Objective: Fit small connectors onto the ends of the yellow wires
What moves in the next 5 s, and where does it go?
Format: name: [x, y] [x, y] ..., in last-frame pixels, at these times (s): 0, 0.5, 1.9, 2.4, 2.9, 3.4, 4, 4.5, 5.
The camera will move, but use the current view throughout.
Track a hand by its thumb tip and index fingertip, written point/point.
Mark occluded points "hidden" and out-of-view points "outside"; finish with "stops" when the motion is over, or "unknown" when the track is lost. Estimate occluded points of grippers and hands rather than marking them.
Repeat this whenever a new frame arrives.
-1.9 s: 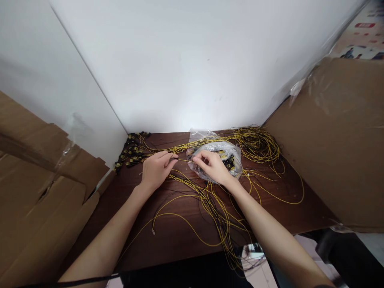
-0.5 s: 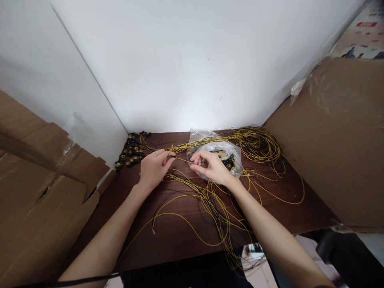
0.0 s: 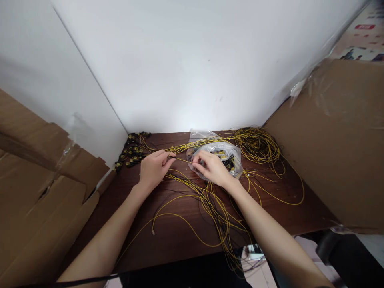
small black connector housing: [194, 163] [196, 162] [193, 155] [195, 155] [189, 156] [188, 161] [187, 162] [188, 160] [190, 156]
left hand: [174, 158]/[174, 157] [171, 157]/[172, 156] [178, 160]/[181, 158] [174, 158]/[178, 156] [183, 163]/[184, 151] [184, 165]/[187, 162] [183, 164]/[187, 161] [184, 163]/[187, 159] [181, 161]/[184, 158]
right hand: [195, 164]/[196, 166] [198, 163]/[198, 165] [196, 157]/[194, 157] [198, 157]/[196, 155] [196, 160]/[192, 158] [192, 162]/[190, 164] [191, 164]/[188, 164] [190, 163]/[189, 163] [194, 158]/[194, 158]

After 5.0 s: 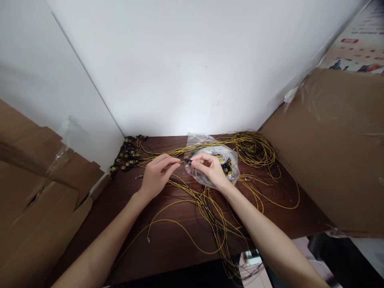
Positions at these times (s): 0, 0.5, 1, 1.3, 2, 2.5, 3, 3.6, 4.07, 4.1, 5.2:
left hand: [178, 166]/[182, 163] [175, 166]/[181, 162] [176, 166]/[178, 166] [178, 168]/[179, 167] [183, 171]/[185, 160] [179, 168]/[182, 165] [175, 164]/[178, 161] [180, 167]/[183, 166] [181, 169]/[184, 162] [180, 168]/[184, 161] [169, 155]/[167, 152]

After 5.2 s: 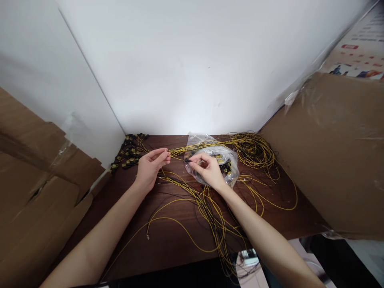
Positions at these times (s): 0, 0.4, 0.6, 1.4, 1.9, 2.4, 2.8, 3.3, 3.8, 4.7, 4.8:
yellow and black wire pair: [177, 158] [177, 159] [176, 159] [177, 159] [179, 160] [178, 161] [181, 166] [182, 164] [183, 166] [183, 162] [183, 162]
left hand: [170, 153]/[168, 150] [170, 153]/[168, 152] [169, 153]/[167, 151] [166, 152]/[166, 151] [168, 153]/[168, 153] [171, 156]/[171, 151] [184, 170]/[188, 166] [182, 167]/[184, 164] [182, 169]/[185, 167] [180, 165]/[182, 165] [180, 165]/[182, 166]

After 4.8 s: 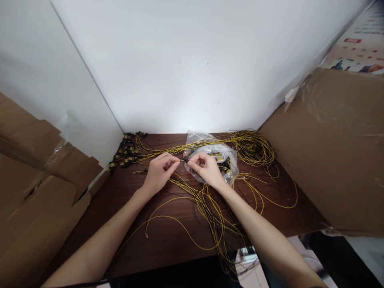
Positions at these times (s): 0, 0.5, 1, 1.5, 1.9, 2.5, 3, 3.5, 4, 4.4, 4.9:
left hand: [179, 163]/[180, 164] [179, 165]/[182, 166] [179, 163]/[179, 159] [179, 163]/[182, 162] [181, 166]/[184, 160] [181, 162]/[176, 154] [180, 160]/[177, 156] [186, 168]/[184, 163] stops
right hand: [190, 163]/[191, 165] [188, 164]/[189, 165] [187, 163]/[188, 166] [187, 165]/[186, 167] [185, 164]/[186, 168] [185, 164]/[188, 169] [183, 168]/[184, 172] [187, 164]/[186, 166] [189, 166]/[187, 168] stops

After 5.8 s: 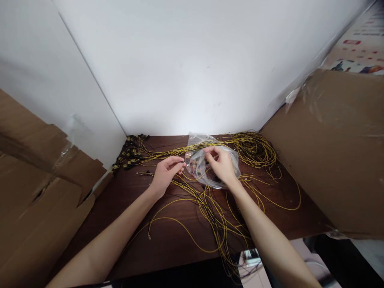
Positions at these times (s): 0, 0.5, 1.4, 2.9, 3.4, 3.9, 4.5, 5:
small yellow connector insert: hidden [208, 160] [188, 163] [187, 163] [186, 164] [184, 162] [184, 165] [185, 168]
left hand: [185, 164]/[184, 161] [184, 163]/[183, 160] [186, 168]/[184, 163] [187, 169]/[183, 167] [187, 168]/[182, 167] [184, 166]/[181, 166] [184, 168]/[190, 162] [186, 170]/[189, 168]
right hand: [209, 154]/[204, 152] [211, 161]/[207, 160] [190, 167]/[184, 163] [188, 167]/[183, 161] [187, 167]/[182, 162] [183, 167]/[179, 160] [186, 165]/[182, 165] [186, 169]/[184, 168]

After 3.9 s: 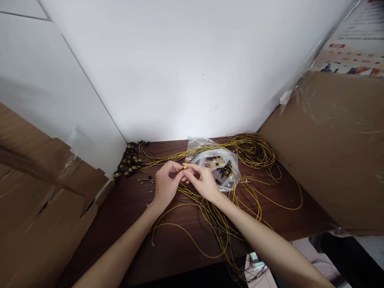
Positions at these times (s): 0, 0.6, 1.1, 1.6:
left hand: [185, 171]/[182, 171] [185, 173]/[190, 167] [187, 175]/[190, 173] [188, 174]/[190, 169]
right hand: [184, 172]/[180, 165] [187, 170]/[183, 170] stops

